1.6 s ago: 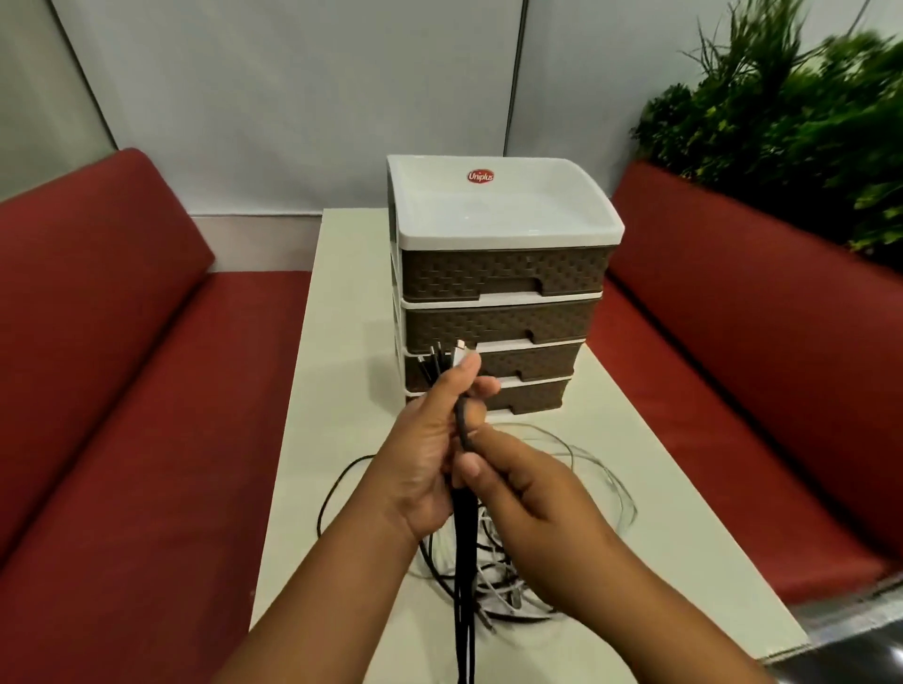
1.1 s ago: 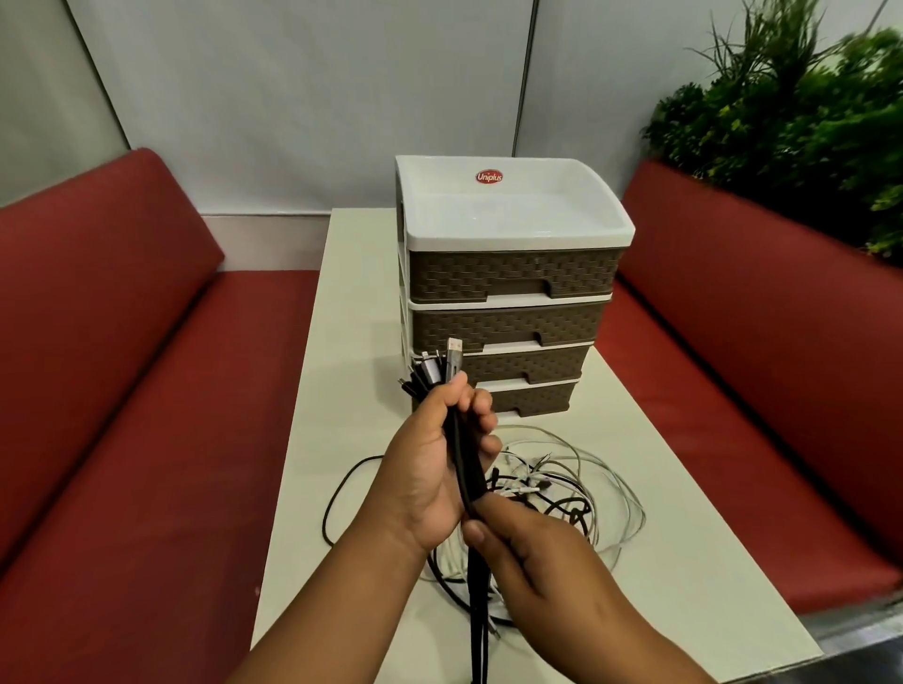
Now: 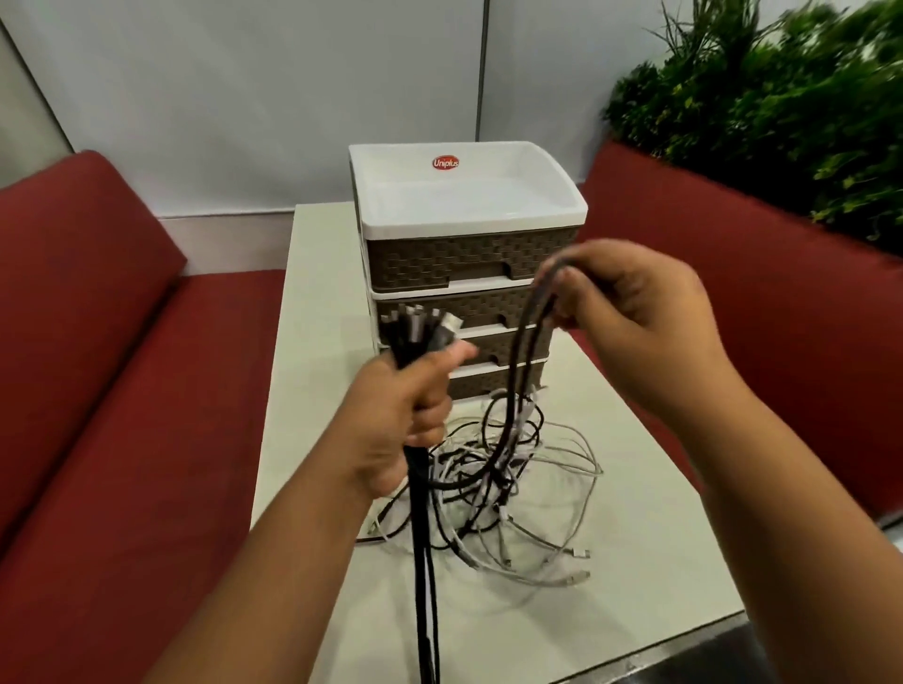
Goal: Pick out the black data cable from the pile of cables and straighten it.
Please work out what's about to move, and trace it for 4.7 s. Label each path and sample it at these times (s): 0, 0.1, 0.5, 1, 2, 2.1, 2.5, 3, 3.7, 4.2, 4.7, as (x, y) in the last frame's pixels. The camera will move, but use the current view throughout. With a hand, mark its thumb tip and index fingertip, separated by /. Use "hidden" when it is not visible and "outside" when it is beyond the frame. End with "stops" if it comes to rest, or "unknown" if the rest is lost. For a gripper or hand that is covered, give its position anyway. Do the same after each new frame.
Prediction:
bundle of black cables: (419, 501) (445, 501) (448, 483) (431, 443) (389, 455) (385, 455) (385, 446) (407, 515) outside outside outside
thick black USB cable: (547, 282) (513, 259) (509, 254) (367, 277) (378, 305) (382, 310) (391, 314) (424, 372) outside (738, 571) outside
left hand: (460, 351)/(471, 353) (511, 364)/(520, 359) (509, 337)/(496, 333) (450, 252)/(448, 285) (361, 239)/(365, 275) (360, 235)/(365, 271) (361, 238)/(369, 275) (417, 287)/(422, 329) outside outside unknown
right hand: (555, 269)/(528, 275) (530, 231)/(499, 232) (524, 238)/(500, 242) (465, 452)/(472, 466) (513, 196)/(508, 208) (537, 104)/(530, 108) (551, 99)/(542, 105) (591, 215)/(574, 235) outside (808, 668)/outside outside

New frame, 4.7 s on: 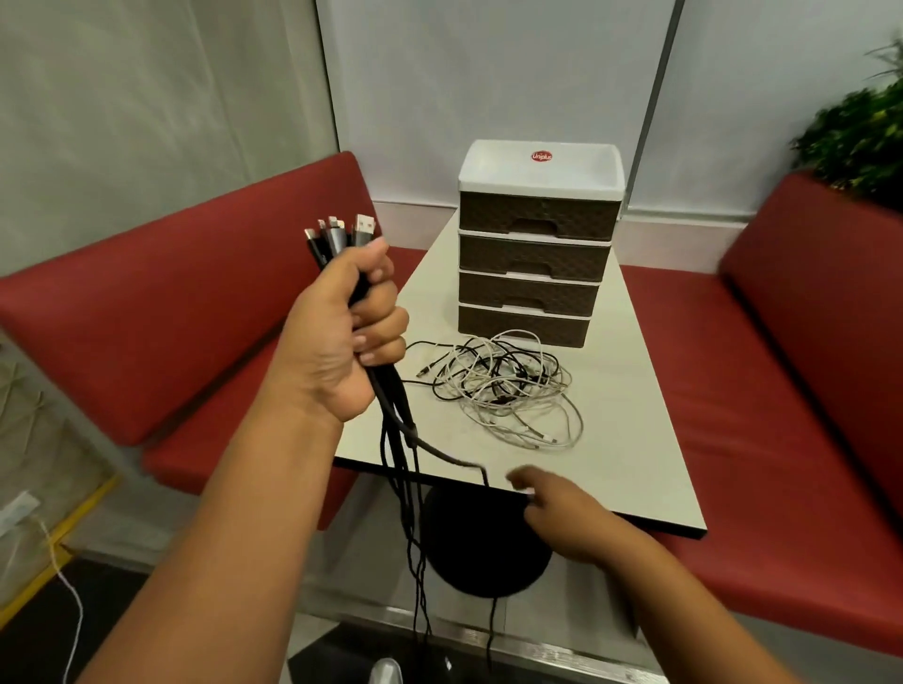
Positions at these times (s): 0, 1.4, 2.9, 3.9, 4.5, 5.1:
bundle of black cables: (394, 416) (380, 330) (399, 300) (376, 284) (374, 278) (361, 281)
thin black USB cable: (437, 348) (437, 348) (449, 259) (485, 303) (529, 121) (568, 319)
left hand: (383, 247)/(375, 280) (364, 242)/(368, 258) (418, 222)/(422, 239) (369, 188)/(370, 201) (375, 183)/(374, 198) (347, 170)/(348, 188)
right hand: (530, 510)/(503, 487) (456, 338)/(445, 337) (448, 236)/(444, 238) (519, 333)/(519, 337) (560, 95)/(556, 99) (623, 345)/(616, 377)

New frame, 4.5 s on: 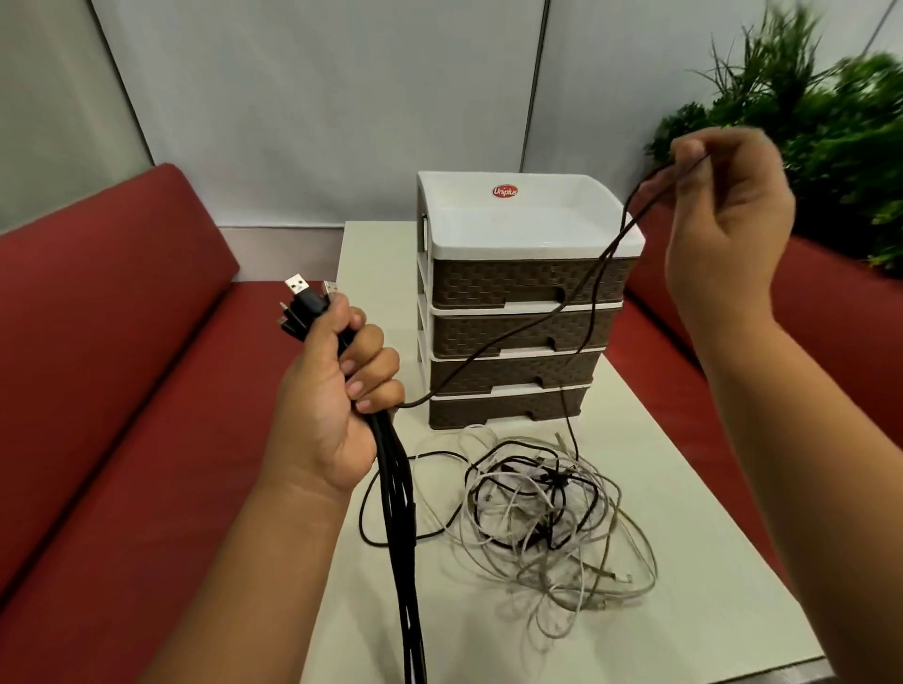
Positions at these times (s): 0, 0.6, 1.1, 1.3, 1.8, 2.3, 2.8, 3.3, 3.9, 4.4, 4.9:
bundle of black cables: (395, 487) (392, 526) (626, 663) outside outside hidden outside outside (541, 608) (438, 528) (440, 504)
thin black USB cable: (663, 190) (683, 459) outside outside outside outside hidden hidden hidden hidden hidden
black cable with silver-blue plug: hidden hidden hidden hidden hidden hidden hidden hidden (542, 476) (475, 487) (561, 407)
left hand: (347, 295)/(356, 327) (312, 299)/(322, 337) (543, 389)/(543, 430) (663, 454)/(682, 515) unknown
right hand: (696, 145)/(680, 149) (675, 433)/(668, 469) (876, 155)/(864, 176) outside outside outside outside outside (566, 559)/(556, 552) (486, 453)/(498, 454) (529, 315)/(520, 333)

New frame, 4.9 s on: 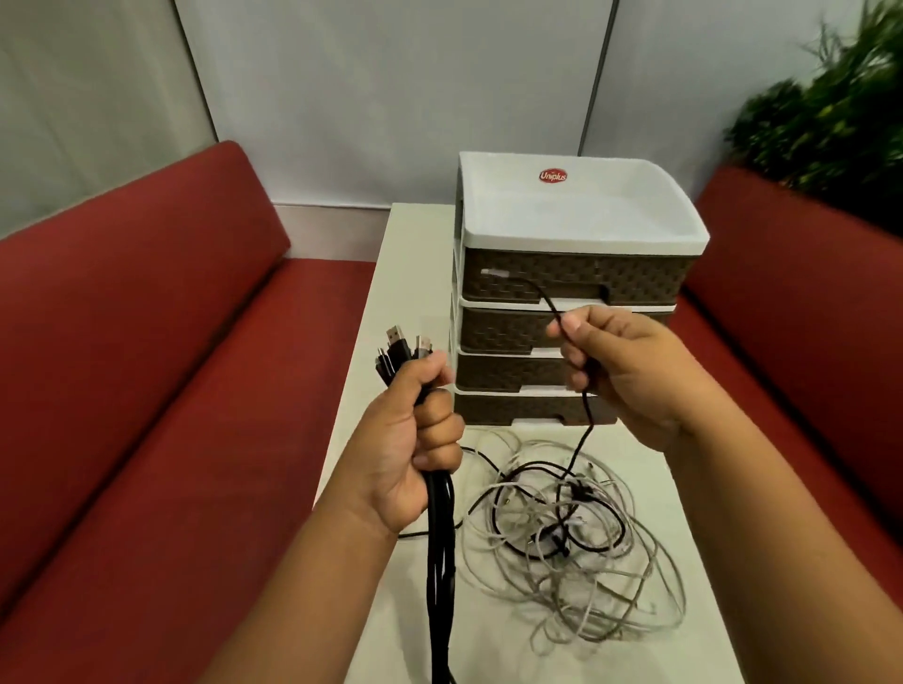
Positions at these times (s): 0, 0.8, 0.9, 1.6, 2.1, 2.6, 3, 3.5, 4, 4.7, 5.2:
bundle of black cables: (440, 515) (483, 528) (484, 529) (433, 504) (423, 496) (459, 513) (462, 502) (461, 516) outside hidden hidden
black cable with silver-blue plug: (587, 423) (517, 437) (513, 437) (530, 485) (658, 255) (586, 237) (536, 277) (601, 269) (776, 339) outside outside
left hand: (443, 354)/(445, 377) (524, 376)/(487, 410) (524, 370)/(483, 410) (370, 298)/(388, 341) (388, 286)/(390, 323) (505, 322)/(506, 365) (491, 292)/(497, 340) (472, 291)/(481, 343) (629, 373)/(636, 446) unknown
right hand: (561, 315)/(549, 334) (519, 448)/(495, 470) (511, 447)/(490, 474) (556, 505)/(560, 523) (677, 225)/(649, 232) (560, 344)/(558, 295) (537, 456)/(540, 470) (651, 285)/(636, 288) (699, 437)/(683, 445) outside outside

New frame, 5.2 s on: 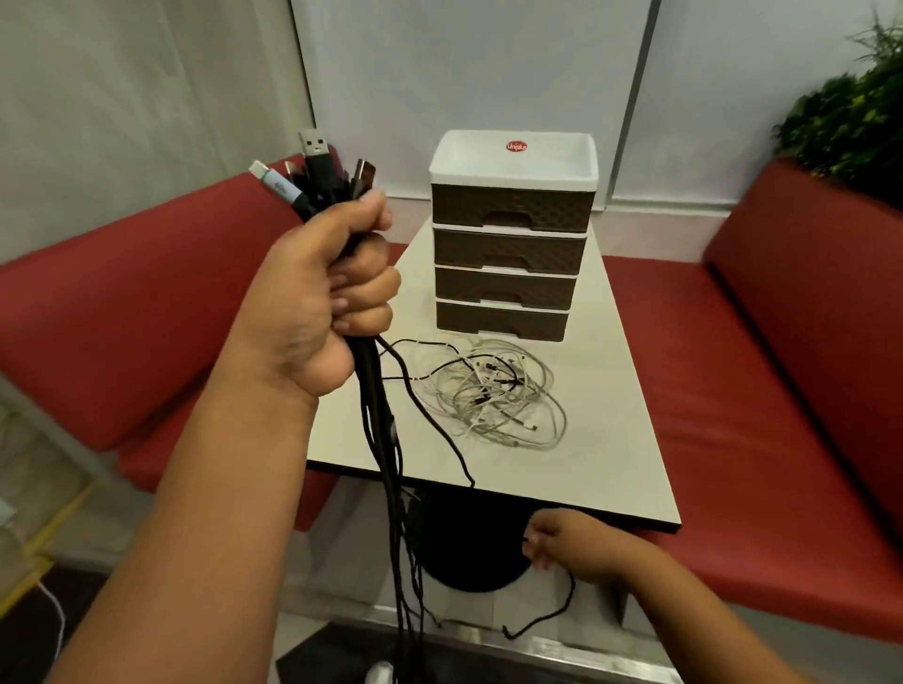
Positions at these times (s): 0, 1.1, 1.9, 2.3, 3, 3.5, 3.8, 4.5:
bundle of black cables: (378, 416) (383, 359) (363, 304) (364, 293) (373, 291) (379, 295) (366, 288) (350, 267)
black cable with silver-blue plug: (470, 479) (411, 393) hidden hidden hidden hidden hidden hidden
thin black data cable: (430, 369) (430, 369) (446, 363) (454, 301) (410, 265) (392, 293) (402, 311) (467, 129)
left hand: (379, 198)/(381, 228) (336, 204)/(324, 245) (361, 213)/(347, 235) (371, 203)/(356, 224) (394, 195)/(389, 222) (411, 208)/(407, 225) (367, 186)/(361, 207) (333, 152)/(333, 178)
right hand: (533, 538)/(531, 556) (442, 414)/(441, 406) (515, 382)/(509, 384) (516, 247)/(514, 246) (454, 199)/(454, 204) (392, 235)/(396, 241) (399, 323)/(399, 332) (504, 113)/(498, 118)

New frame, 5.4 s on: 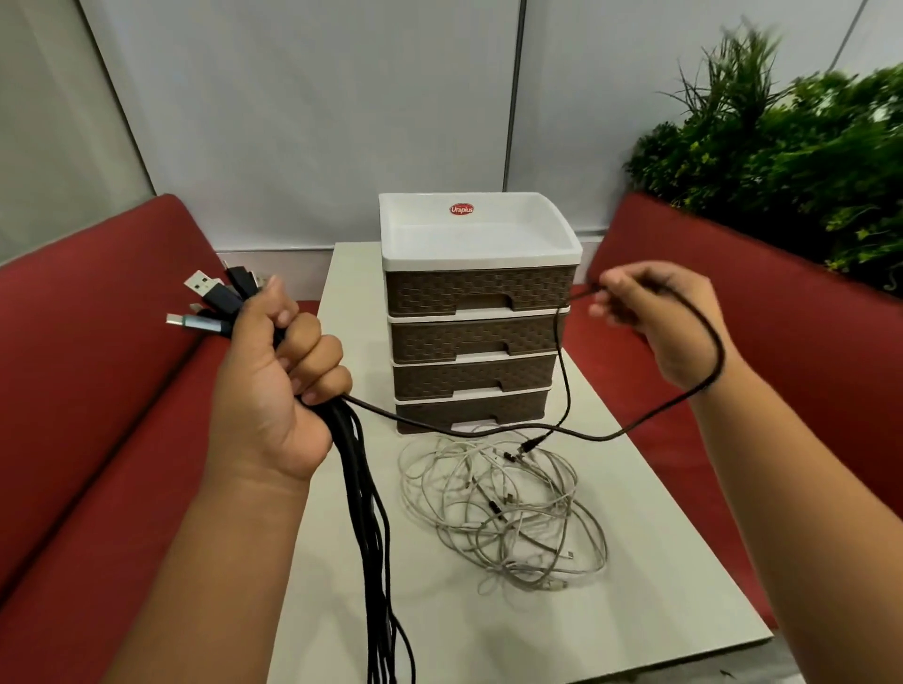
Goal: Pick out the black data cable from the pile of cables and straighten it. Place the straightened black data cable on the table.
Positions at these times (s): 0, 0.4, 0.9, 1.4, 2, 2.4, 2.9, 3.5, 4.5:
bundle of black cables: (358, 479) (436, 531) outside outside (650, 675) (604, 584) (502, 613) (422, 619) (426, 604)
thin black data cable: (713, 374) (846, 466) outside outside hidden hidden hidden hidden hidden
left hand: (277, 280)/(279, 325) (331, 278)/(342, 345) (654, 389)/(703, 544) outside (360, 458)/(350, 565) (368, 521)/(373, 596) (276, 580)/(272, 636) (169, 607)/(167, 646) (179, 555)/(169, 587)
right hand: (605, 280)/(601, 284) (615, 357)/(610, 367) outside (759, 651)/(659, 645) outside (747, 565)/(774, 575) (616, 596)/(629, 598) (526, 598)/(528, 568) (223, 642)/(237, 625)

